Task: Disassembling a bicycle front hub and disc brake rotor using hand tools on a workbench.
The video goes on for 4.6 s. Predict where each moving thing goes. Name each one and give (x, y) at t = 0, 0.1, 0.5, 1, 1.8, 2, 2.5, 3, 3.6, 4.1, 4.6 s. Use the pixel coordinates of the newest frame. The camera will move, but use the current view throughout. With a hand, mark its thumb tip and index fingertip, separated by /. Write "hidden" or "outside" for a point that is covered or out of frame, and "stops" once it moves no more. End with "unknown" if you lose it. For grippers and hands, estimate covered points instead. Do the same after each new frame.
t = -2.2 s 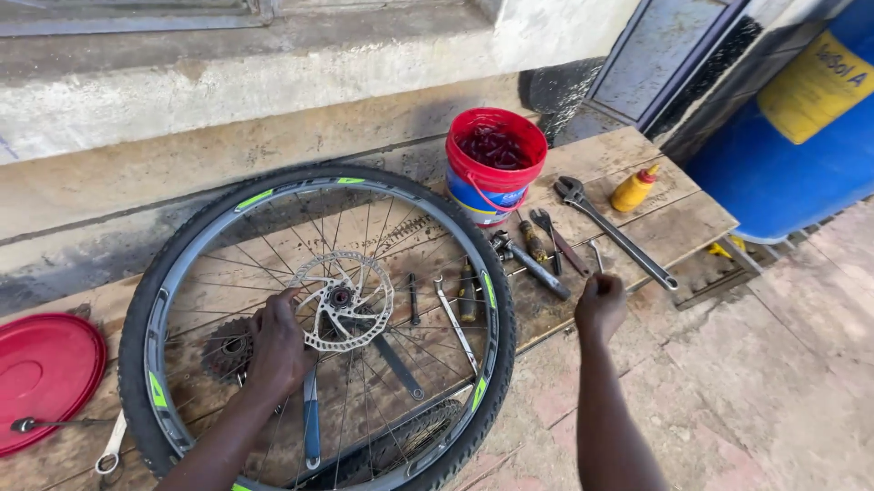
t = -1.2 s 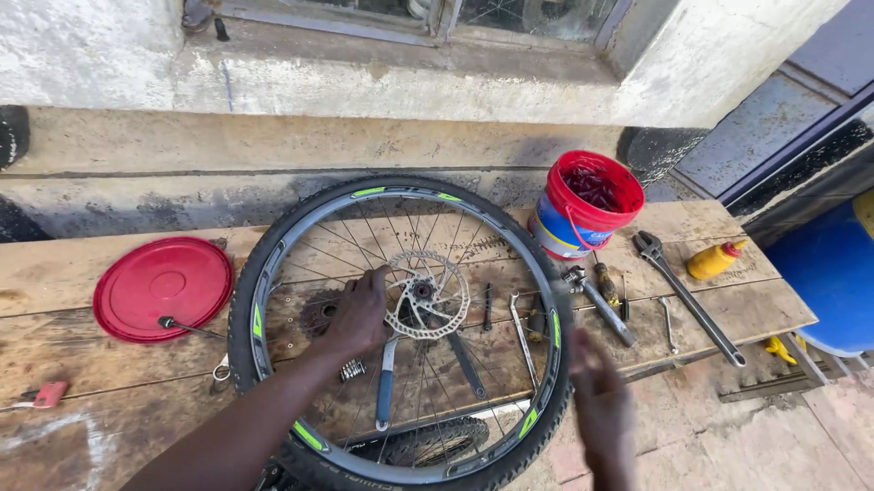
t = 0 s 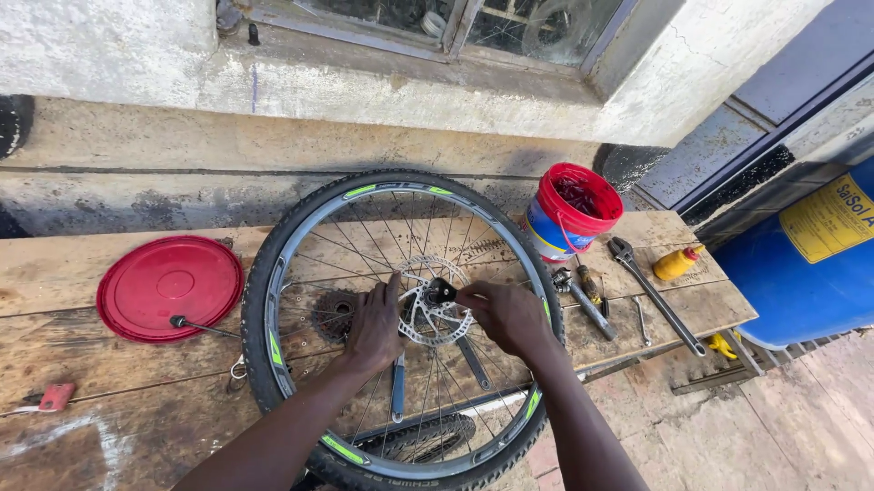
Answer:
flat wrench with dark red handle: (462, 297) (467, 303) (482, 288) (467, 299) (514, 313) hidden hidden hidden (535, 461) (568, 450) (619, 434)
flat wrench with blue handle: (399, 379) (399, 379) (399, 379) (399, 379) (399, 379) (399, 379) (399, 379) (399, 379) (408, 351) (418, 382) hidden
left hand: (407, 338)/(398, 274) (407, 338)/(398, 273) (426, 329)/(405, 267) (433, 337)/(414, 269) (419, 328)/(410, 263) (419, 337)/(407, 265) (416, 331)/(403, 254) (424, 414)/(424, 411) (413, 374)/(405, 384) (406, 381)/(405, 390) (446, 300)/(441, 300)
right hand: (475, 313)/(462, 298) (484, 314)/(470, 296) (493, 305)/(488, 288) (484, 310)/(477, 298) (506, 332)/(500, 309) (610, 362)/(607, 345) (567, 395)/(571, 379) (549, 398)/(562, 387) (552, 450)/(542, 447) unknown

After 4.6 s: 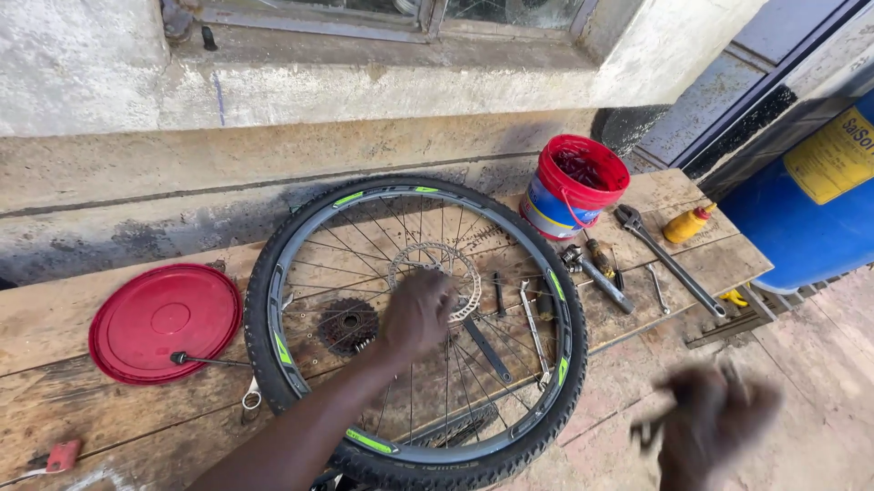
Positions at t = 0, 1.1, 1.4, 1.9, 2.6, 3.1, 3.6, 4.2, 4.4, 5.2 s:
flat wrench with blue handle: hidden hidden (461, 256) (460, 256) (480, 260) (612, 340) (632, 373) (588, 356) (596, 355) (592, 370)
left hand: (453, 300)/(449, 300) (420, 272)/(420, 259) (420, 277)/(421, 262) (419, 276)/(421, 262) (422, 276)/(425, 262) (420, 280)/(422, 267) (426, 284)/(433, 279) (438, 299)/(440, 298) (432, 298)/(433, 285) (428, 313)/(435, 287)
right hand: (702, 371)/(706, 375) (484, 218)/(474, 225) (521, 212)/(495, 228) (501, 204)/(476, 227) (542, 219)/(513, 234) (675, 358)/(648, 339) (667, 400)/(649, 382) (628, 362)/(606, 358) (637, 365)/(617, 363) (635, 378)/(614, 375)

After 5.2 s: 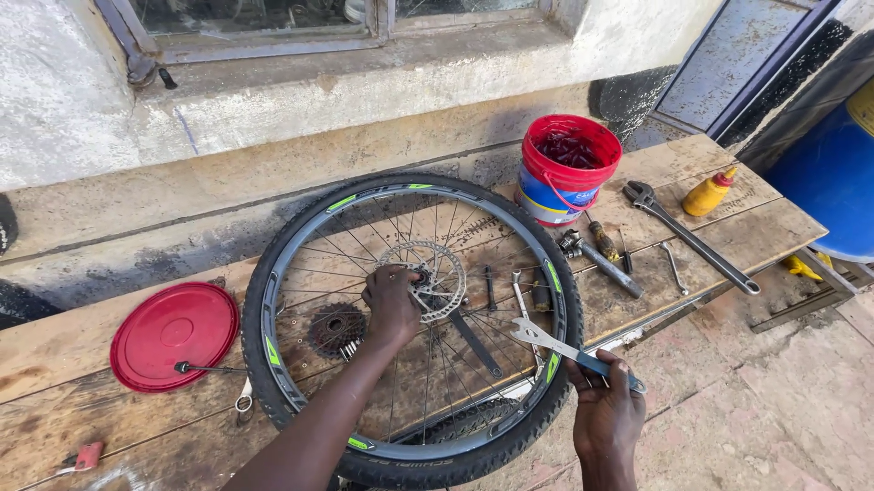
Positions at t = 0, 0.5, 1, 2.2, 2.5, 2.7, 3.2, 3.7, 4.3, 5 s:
bicycle wheel with disc rotor: (412, 319) (409, 319) (406, 317) (327, 221) (345, 216) (342, 224) (327, 157) (388, 101) (382, 111) (389, 110)
flat wrench with blue handle: (574, 355) (581, 358) (612, 384) (593, 299) (576, 295) stops
small black-handled screwdriver: (625, 255) (625, 255) (625, 255) (625, 255) (628, 257) (623, 264) (607, 288) (492, 231) (440, 185) (436, 182)
left hand: (410, 308)/(416, 282) (398, 281)/(367, 266) (405, 267)/(376, 300) (356, 235)/(287, 269) (365, 243)/(300, 256) (397, 232)/(339, 238) (419, 168)/(344, 173) (416, 153)/(383, 130) (407, 141)/(379, 114) (424, 144)/(396, 119)
right hand: (620, 361)/(597, 359) (630, 369)/(607, 363) (666, 422)/(641, 396) (614, 317)/(612, 319) (644, 269)/(644, 266) (632, 259)/(633, 267) (625, 273)/(622, 270) (473, 229)/(481, 214) (423, 178)/(428, 166) (416, 176)/(415, 165)

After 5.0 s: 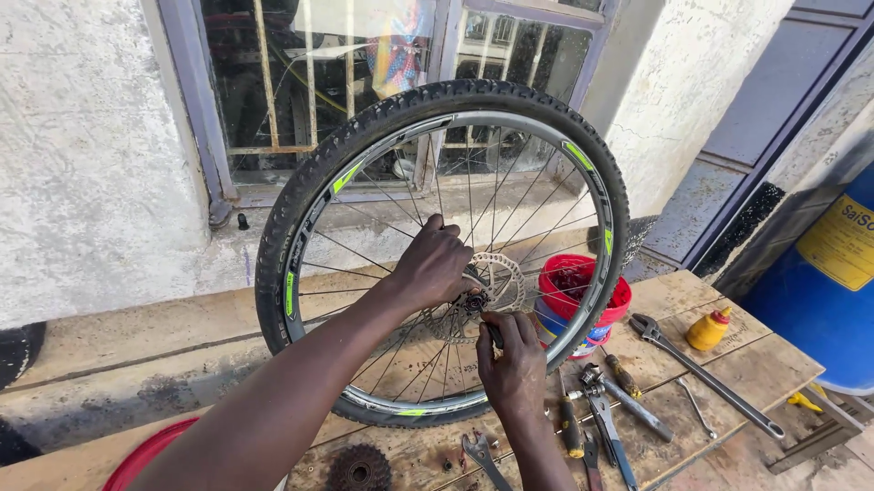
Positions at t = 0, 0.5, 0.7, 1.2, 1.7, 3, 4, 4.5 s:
bicycle wheel with disc rotor: (445, 259) (443, 261) (443, 258) (441, 258) (441, 255) (433, 254) (409, 253) (414, 255)
small black-handled screwdriver: (492, 327) (502, 309) (517, 310) (503, 337) (478, 346) (476, 340) (474, 372) (451, 348)
left hand: (476, 290)/(451, 266) (477, 289)/(455, 266) (476, 288)/(454, 264) (471, 294)/(446, 269) (470, 292)/(445, 269) (462, 288)/(439, 265) (431, 286)/(409, 255) (440, 302)/(411, 285)
right hand: (484, 326)/(483, 316) (497, 303)/(499, 305) (511, 303)/(508, 307) (506, 340)/(503, 332) (473, 336)/(476, 337) (471, 338)/(474, 326) (490, 376)/(471, 363) (446, 342)/(439, 336)

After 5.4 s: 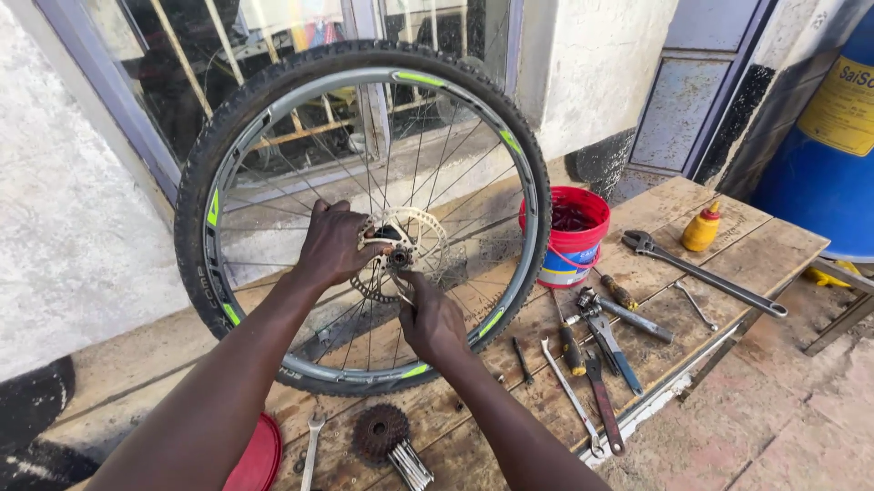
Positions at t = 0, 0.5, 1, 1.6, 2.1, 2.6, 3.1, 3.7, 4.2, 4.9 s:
bicycle wheel with disc rotor: (366, 225) (382, 220) (415, 218) (424, 217) (414, 222) (348, 224) (342, 226) (359, 244) (356, 246) (357, 266)
small black-handled screwdriver: (407, 300) (416, 301) hidden hidden (468, 330) (570, 383) hidden hidden hidden hidden
left hand: (392, 247)/(366, 239) (408, 248)/(380, 238) (443, 261)/(416, 250) (457, 257)/(430, 237) (444, 271)/(421, 249) (392, 264)/(360, 272) (361, 276)/(334, 277) (400, 294)/(372, 309) (404, 296)/(373, 309) (403, 291)/(370, 301)
right hand: (403, 303)/(397, 278) (418, 308)/(412, 267) (442, 316)/(449, 279) (462, 313)/(461, 269) (453, 309)/(452, 284) (566, 382)/(559, 377) (556, 363)/(557, 338) (432, 340)/(424, 297) (458, 334)/(431, 306) (491, 370)/(483, 322)

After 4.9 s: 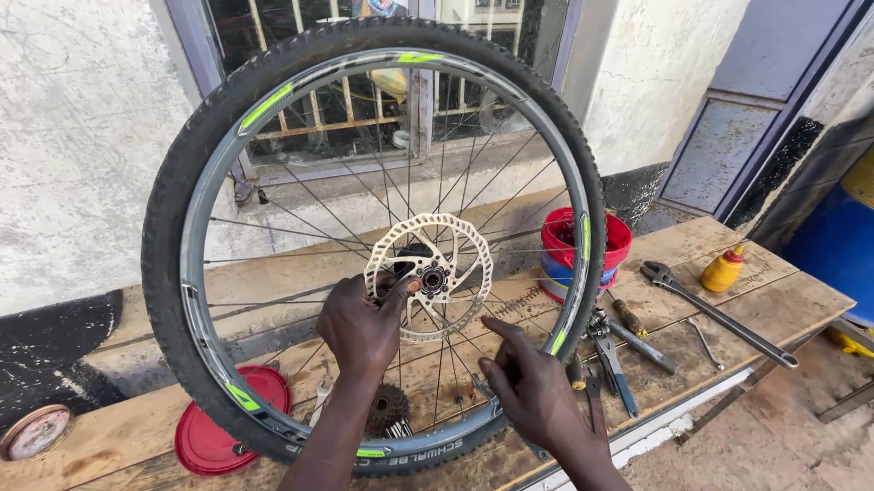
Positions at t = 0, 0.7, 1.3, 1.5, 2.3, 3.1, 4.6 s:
bicycle wheel with disc rotor: (381, 252) (403, 280) (413, 286) (415, 288) (413, 251) (424, 240) (472, 250)
left hand: (418, 281)/(387, 286) (423, 295)/(406, 304) (445, 298)/(415, 297) (446, 301)/(416, 300) (472, 299)/(415, 313) (463, 268)/(442, 285) (517, 285)/(503, 264)
right hand: (486, 364)/(486, 320) (468, 324)/(444, 297) (461, 353)/(461, 306) (468, 354)/(461, 308) (474, 360)/(481, 318) (474, 372)/(483, 324) (525, 330)/(521, 304)

